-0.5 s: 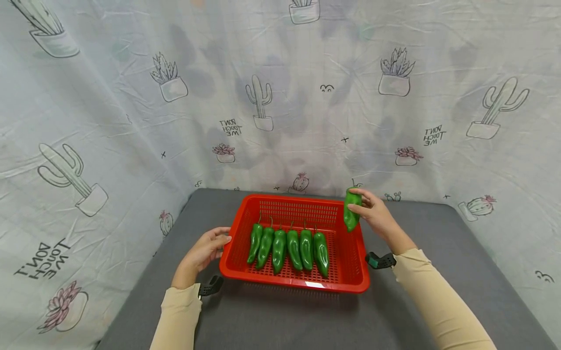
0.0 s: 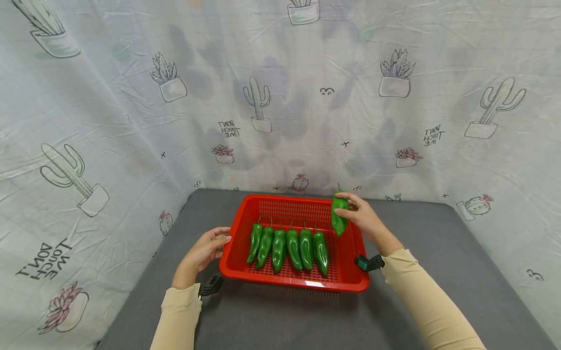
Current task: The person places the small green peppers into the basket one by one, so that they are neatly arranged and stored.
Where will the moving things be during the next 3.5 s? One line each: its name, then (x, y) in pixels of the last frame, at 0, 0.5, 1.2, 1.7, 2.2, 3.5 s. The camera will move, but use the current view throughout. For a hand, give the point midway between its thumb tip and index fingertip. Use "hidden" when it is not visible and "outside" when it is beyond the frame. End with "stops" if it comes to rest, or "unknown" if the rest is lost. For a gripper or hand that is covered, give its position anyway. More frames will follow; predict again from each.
small green pepper: (339, 216) (333, 226) (330, 237) (332, 245) (333, 251) (335, 254)
right hand: (334, 203) (325, 215) (321, 226) (321, 236) (322, 242) (324, 246)

